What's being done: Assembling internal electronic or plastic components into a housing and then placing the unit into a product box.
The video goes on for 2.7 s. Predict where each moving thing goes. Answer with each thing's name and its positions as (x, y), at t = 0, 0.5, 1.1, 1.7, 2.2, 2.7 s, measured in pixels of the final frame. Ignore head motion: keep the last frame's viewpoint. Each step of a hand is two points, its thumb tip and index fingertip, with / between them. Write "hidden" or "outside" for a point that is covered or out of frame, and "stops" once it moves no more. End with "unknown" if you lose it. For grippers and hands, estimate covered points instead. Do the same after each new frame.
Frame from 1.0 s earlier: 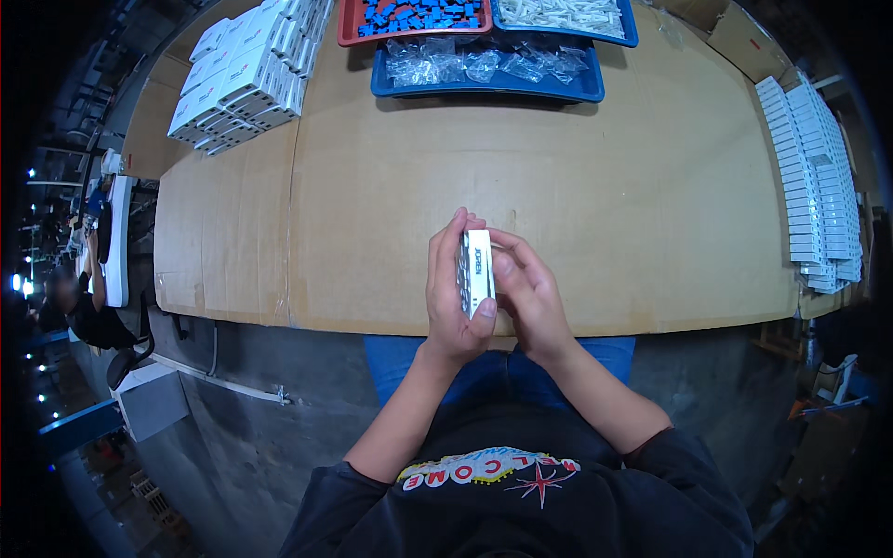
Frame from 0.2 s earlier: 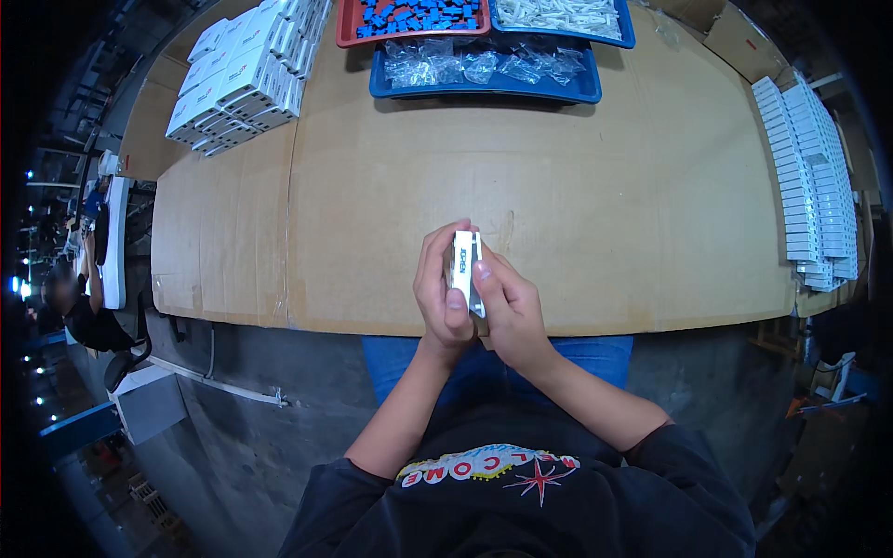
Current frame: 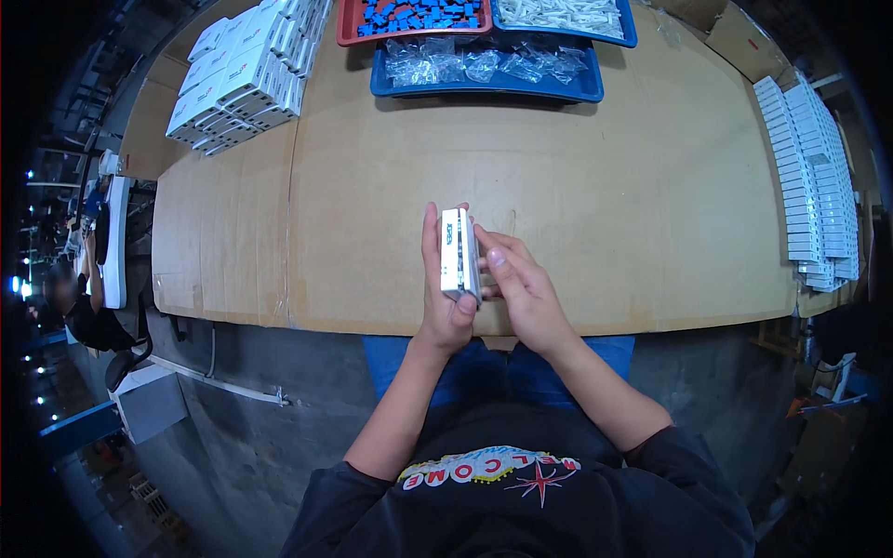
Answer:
white plastic housing base: (452, 252) (468, 278) (480, 284) (460, 248) (456, 198) (455, 201)
white square housing cover: (470, 254) (492, 274) (511, 277) (528, 239) (526, 199) (527, 203)
left hand: (470, 291)/(432, 204) (449, 244)/(505, 237) (459, 250)/(510, 247) (439, 266)/(422, 222) (479, 266)/(474, 230) (475, 262)/(464, 228)
right hand: (490, 257)/(474, 230) (477, 322)/(469, 240) (500, 328)/(499, 242) (534, 267)/(542, 254) (525, 236)/(526, 215) (505, 68)/(500, 61)

